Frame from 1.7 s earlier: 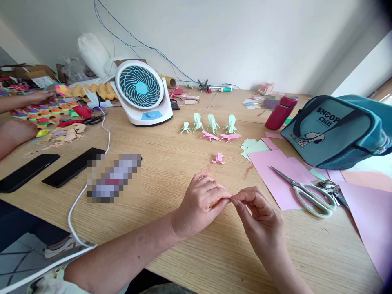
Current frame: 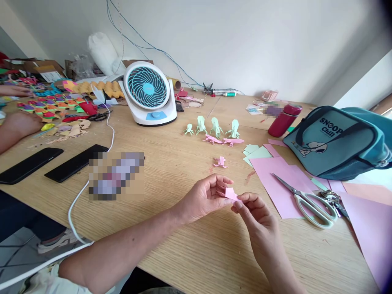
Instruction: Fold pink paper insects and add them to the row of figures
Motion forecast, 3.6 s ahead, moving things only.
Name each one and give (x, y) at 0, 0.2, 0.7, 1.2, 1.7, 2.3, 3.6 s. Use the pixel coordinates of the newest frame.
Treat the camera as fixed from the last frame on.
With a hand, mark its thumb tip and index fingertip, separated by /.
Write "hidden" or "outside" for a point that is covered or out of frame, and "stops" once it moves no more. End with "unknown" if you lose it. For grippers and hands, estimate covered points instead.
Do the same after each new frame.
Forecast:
partly folded pink paper insect: (231, 194) (231, 194) (231, 197) (234, 199) (231, 204) (228, 204) (233, 203)
left hand: (235, 202)/(232, 186) (233, 198)/(231, 184) (235, 204)/(233, 191) (235, 205)/(232, 199) (234, 203)/(234, 205) stops
right hand: (237, 201)/(238, 201) (235, 202)/(236, 200) (232, 206)/(233, 202) (233, 205)/(236, 204) (236, 202)/(234, 201) (232, 204)/(232, 203) (228, 207)/(226, 216)

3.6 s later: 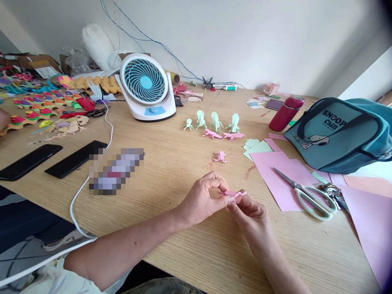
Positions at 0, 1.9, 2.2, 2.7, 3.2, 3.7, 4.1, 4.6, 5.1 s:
partly folded pink paper insect: (232, 196) (237, 192) (238, 193) (238, 196) (251, 191) (247, 192) (244, 195) (260, 190) (260, 190)
small pink paper insect: (220, 157) (220, 157) (219, 157) (229, 176) (232, 183) (234, 187) (231, 189) (229, 187) (230, 191)
left hand: (235, 198)/(232, 200) (220, 156)/(224, 160) (219, 158)/(220, 158) (228, 182)/(236, 180) (232, 184)/(234, 183) (233, 191)/(238, 194) (233, 194)/(235, 194) (234, 193)/(237, 190) (234, 195)/(235, 194)
right hand: (227, 200)/(226, 209) (238, 191)/(238, 204) (237, 192)/(239, 206) (237, 194)/(242, 210) (252, 190)/(249, 202) (247, 191)/(246, 201) (244, 193)/(246, 206) (261, 190)/(260, 196) (261, 190)/(261, 201)

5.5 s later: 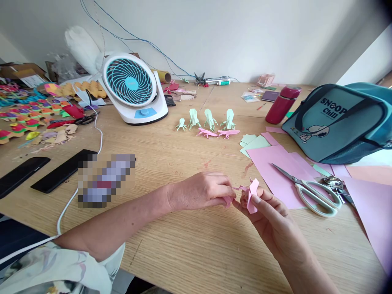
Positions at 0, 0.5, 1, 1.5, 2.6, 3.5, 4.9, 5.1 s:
partly folded pink paper insect: (252, 195) (245, 197) (248, 196) (253, 193) (253, 193) (248, 196) (241, 205) (238, 207)
small pink paper insect: (228, 199) (232, 199) (231, 199) (227, 199) (233, 197) (233, 198) (225, 187) (227, 188)
left hand: (232, 204)/(234, 201) (234, 203)/(234, 204) (235, 205)/(235, 203) (234, 203)/(232, 200) (235, 202)/(234, 196) (232, 200)/(234, 198) (226, 189)/(228, 186) (227, 192)/(228, 190)
right hand: (252, 195)/(254, 206) (245, 198)/(245, 209) (247, 196)/(248, 207) (255, 193)/(256, 205) (255, 192)/(256, 206) (248, 198)/(247, 207) (239, 203)/(249, 220) (234, 203)/(246, 220)

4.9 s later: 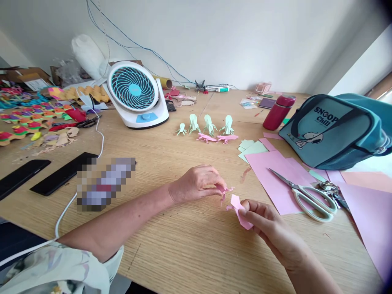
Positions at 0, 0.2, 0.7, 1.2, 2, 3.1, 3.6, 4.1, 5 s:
partly folded pink paper insect: (239, 210) (237, 212) (236, 212) (235, 213) (237, 209) (235, 202) (240, 206) (243, 206) (245, 204)
small pink paper insect: (224, 191) (226, 193) (227, 196) (228, 200) (218, 193) hidden hidden hidden hidden
left hand: (224, 194)/(227, 191) (225, 196)/(227, 194) (225, 196)/(228, 195) (226, 200)/(229, 201) (222, 194)/(221, 191) (232, 198)/(232, 202) (234, 198)/(235, 201) (233, 198)/(234, 200) (236, 199)/(237, 200)
right hand: (237, 207)/(247, 225) (233, 208)/(245, 224) (231, 210)/(244, 224) (230, 209)/(241, 224) (233, 205)/(244, 222) (232, 205)/(233, 213) (234, 205)/(235, 207) (234, 204)/(233, 203) (236, 200)/(237, 202)

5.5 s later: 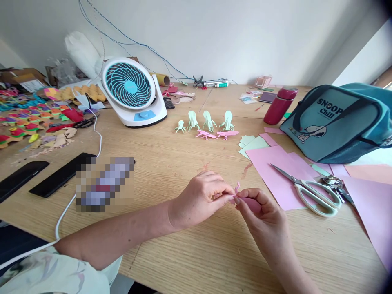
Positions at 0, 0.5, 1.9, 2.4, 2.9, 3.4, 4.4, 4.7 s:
partly folded pink paper insect: (246, 202) (245, 202) (236, 200) (235, 193) (232, 198) (238, 192) stops
left hand: (236, 197)/(234, 199) (233, 194)/(232, 199) (232, 193)/(227, 197) (236, 195)/(229, 194) (233, 191)/(232, 195) (244, 193)/(232, 194) (240, 197)/(228, 198) (236, 195)/(234, 196)
right hand: (236, 198)/(237, 199) (236, 199)/(237, 200) (231, 198)/(233, 196) (237, 194)/(240, 191) (234, 196)/(233, 196) (241, 193)/(237, 196) (245, 198)/(237, 194) (244, 199)/(236, 195)

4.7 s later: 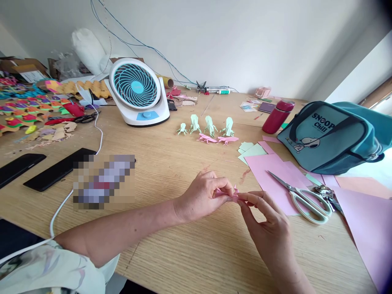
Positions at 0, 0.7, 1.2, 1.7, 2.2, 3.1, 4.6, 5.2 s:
right hand: (243, 202)/(237, 198) (241, 203)/(237, 202) (241, 203)/(237, 203) (243, 202)/(243, 205) (243, 203)/(239, 203) (241, 204)/(237, 204) (235, 199)/(233, 198) (234, 199)/(231, 196)

